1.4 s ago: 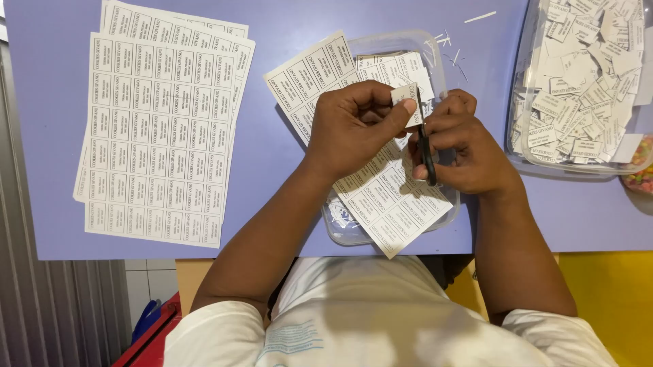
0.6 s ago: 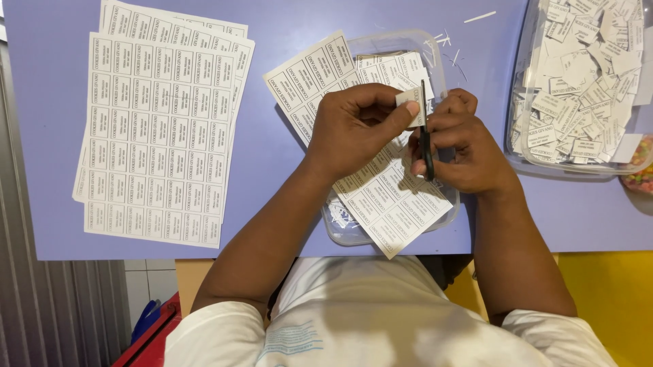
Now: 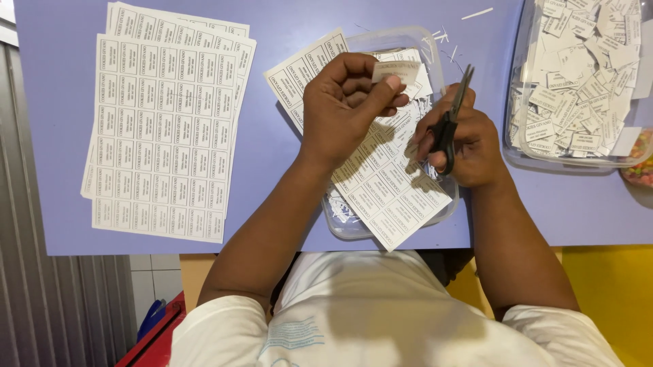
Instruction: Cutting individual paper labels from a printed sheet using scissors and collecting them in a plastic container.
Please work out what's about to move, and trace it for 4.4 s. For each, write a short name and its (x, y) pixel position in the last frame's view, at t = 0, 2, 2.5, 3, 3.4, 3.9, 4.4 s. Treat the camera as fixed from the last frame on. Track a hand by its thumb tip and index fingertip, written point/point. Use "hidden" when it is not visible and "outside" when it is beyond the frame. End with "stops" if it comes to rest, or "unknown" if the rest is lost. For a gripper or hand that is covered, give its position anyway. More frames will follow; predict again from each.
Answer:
black-handled scissors: (451, 117) (504, 77) (517, 70) (490, 82) (426, 115) stops
small printed paper label: hidden hidden (409, 77) (428, 55) (416, 57) (420, 58) (423, 62)
left hand: (397, 86)/(383, 76) (553, 4)/(476, 42) (393, 89)/(394, 81) (420, 72)/(413, 63) (414, 71)/(404, 73) (415, 73)/(408, 78) (419, 75)/(411, 79)
right hand: (430, 161)/(420, 159) (474, 94)/(459, 106) (484, 90)/(456, 104) (456, 115)/(433, 119) (404, 165)/(403, 146) (403, 168)/(400, 146) (403, 172)/(398, 150)

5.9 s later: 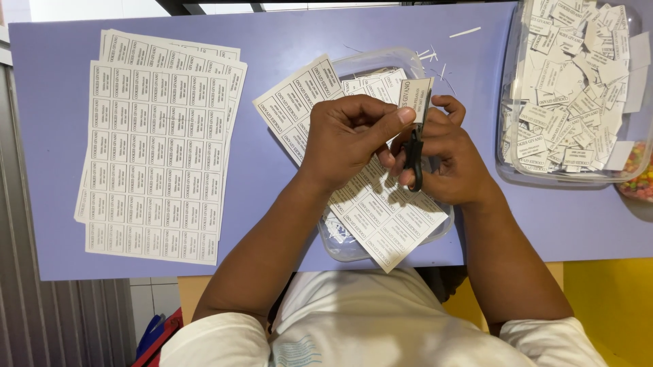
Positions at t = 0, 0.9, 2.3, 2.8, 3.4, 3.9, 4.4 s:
small printed paper label: (414, 100) (416, 103) (386, 99) (390, 93) (399, 95) stops
left hand: (409, 115)/(405, 114) (408, 120)/(407, 118) (385, 102)/(375, 93) (391, 101)/(386, 86) (395, 105)/(383, 88) stops
right hand: (394, 187)/(397, 173) (392, 180)/(396, 169) (391, 172)/(395, 172) (386, 191)/(391, 172) (390, 200)/(390, 174) stops

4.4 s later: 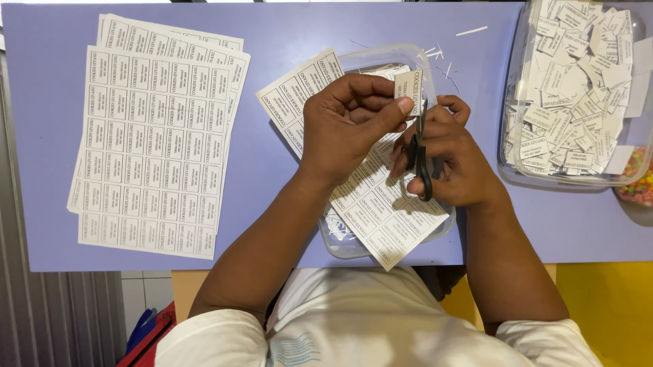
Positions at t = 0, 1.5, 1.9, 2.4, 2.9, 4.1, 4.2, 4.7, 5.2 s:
small printed paper label: (409, 93) (407, 92) (409, 96) (414, 103) (413, 104) (415, 106) (415, 106) (417, 108) (404, 96)
left hand: (405, 101)/(392, 87) (405, 103)/(392, 88) (406, 107)/(395, 86) (410, 112)/(400, 92) (411, 114)/(401, 93) (410, 116)/(403, 97) (410, 116)/(404, 98) (412, 118)/(405, 100) (399, 102)/(384, 93)
right hand: (398, 199)/(394, 174) (396, 193)/(396, 177) (395, 192)/(395, 177) (396, 192)/(394, 173) (394, 188)/(397, 171) (394, 187)/(395, 171) (394, 186)/(396, 170) (395, 181)/(398, 169) (399, 173)/(399, 173)

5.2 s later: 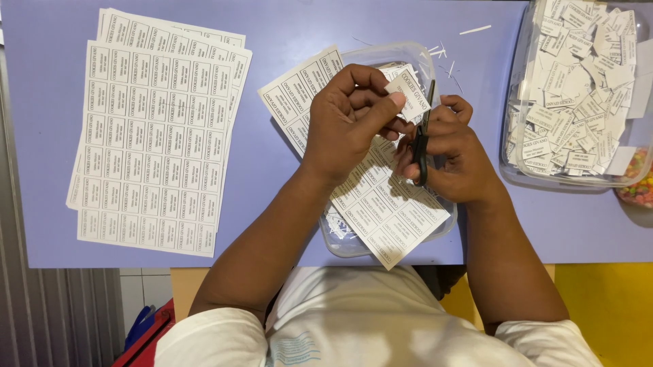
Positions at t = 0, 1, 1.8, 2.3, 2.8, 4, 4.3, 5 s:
black-handled scissors: (423, 131) (423, 133) (461, 123) (490, 113) (521, 102) (552, 89) (480, 35) (496, 56)
small printed paper label: (407, 95) (390, 82) (493, 103) hidden hidden hidden hidden hidden
small printed paper label: hidden hidden hidden hidden (412, 93) (441, 89) (411, 73) (424, 77)
left hand: (402, 100)/(388, 92) (398, 94)/(384, 81) (489, 121)/(490, 94) outside/(582, 79) (413, 112)/(406, 82) (432, 85)/(425, 88) (415, 82)/(409, 68) (424, 101)/(418, 67)
right hand: (401, 172)/(401, 172) (399, 175)/(400, 175) (447, 165)/(426, 162) (531, 102)/(496, 124) (535, 116)/(469, 126) (518, 119)/(468, 99) (432, 70)/(466, 38) (444, 77)/(476, 51)

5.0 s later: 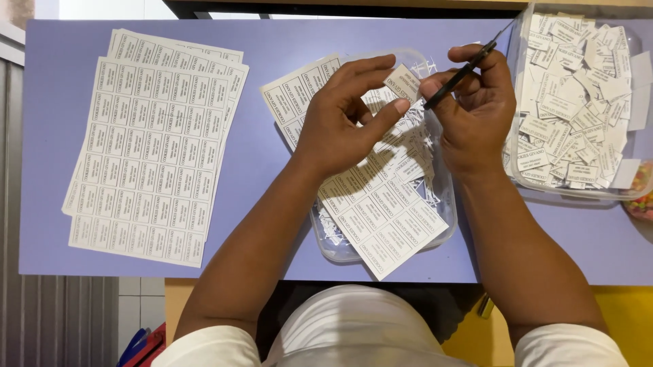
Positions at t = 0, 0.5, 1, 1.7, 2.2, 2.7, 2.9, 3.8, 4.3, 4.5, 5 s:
black-handled scissors: (474, 61) (521, 42) (509, 49) (493, 59) (489, 64) (481, 76) (488, 73) (398, 119) (401, 126) stops
small printed paper label: (404, 84) (555, 105) hidden hidden hidden hidden hidden hidden hidden hidden hidden
strip of three printed labels: hidden hidden hidden (397, 89) (397, 104) (401, 83) (397, 79) (343, 71) (348, 71) (349, 73) (360, 79)
left hand: (403, 105)/(397, 73) (541, 110)/(546, 97) (518, 60)/(482, 77) (378, 115)/(382, 73) (382, 101)/(381, 105) (391, 78)/(389, 78) (396, 90)/(395, 65) (366, 78)/(367, 68) (373, 87)/(374, 74) (374, 87)/(376, 78) (381, 96)/(374, 84)
right hand: (425, 83)/(455, 58) (483, 54)/(489, 48) (472, 62)/(486, 76) (467, 64)/(471, 57) (464, 67)/(472, 61) (435, 88)/(459, 71) (435, 89)/(460, 71) (377, 158)/(376, 151) (385, 173)/(381, 157) (385, 173)/(380, 152) (386, 172)/(384, 161)

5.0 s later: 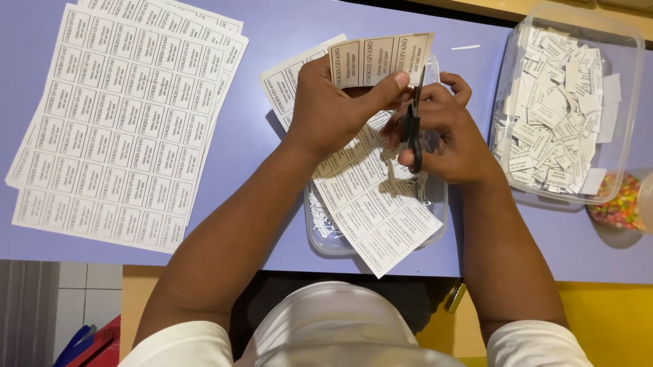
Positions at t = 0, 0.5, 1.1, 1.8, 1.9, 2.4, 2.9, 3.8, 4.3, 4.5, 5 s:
black-handled scissors: (415, 114) (417, 113) (417, 111) (419, 108) (421, 108) (420, 106) (422, 103) (426, 102) (422, 101) (419, 108) (414, 109)
strip of three printed labels: (380, 60) (380, 63) (380, 64) (384, 71) (387, 73) (384, 70) (386, 69) (391, 70) (381, 66) (371, 50) (369, 48)
left hand: (403, 79)/(392, 68) (406, 82)/(395, 68) (404, 82)/(396, 72) (409, 90)/(401, 74) (410, 91)/(402, 76) (410, 91)/(391, 77) (411, 90)/(393, 68) (401, 76)/(395, 71) (391, 71)/(389, 68) (385, 63)/(378, 56) (381, 58)/(374, 42)
right hand: (395, 160)/(388, 150) (399, 162)/(390, 148) (395, 155)/(396, 151) (396, 152)/(393, 147) (400, 152)/(391, 148) (397, 151)/(393, 147) (399, 150)/(397, 148) (403, 144)/(401, 148) (398, 143)/(400, 149) (397, 151)/(395, 148) (391, 157)/(389, 144)

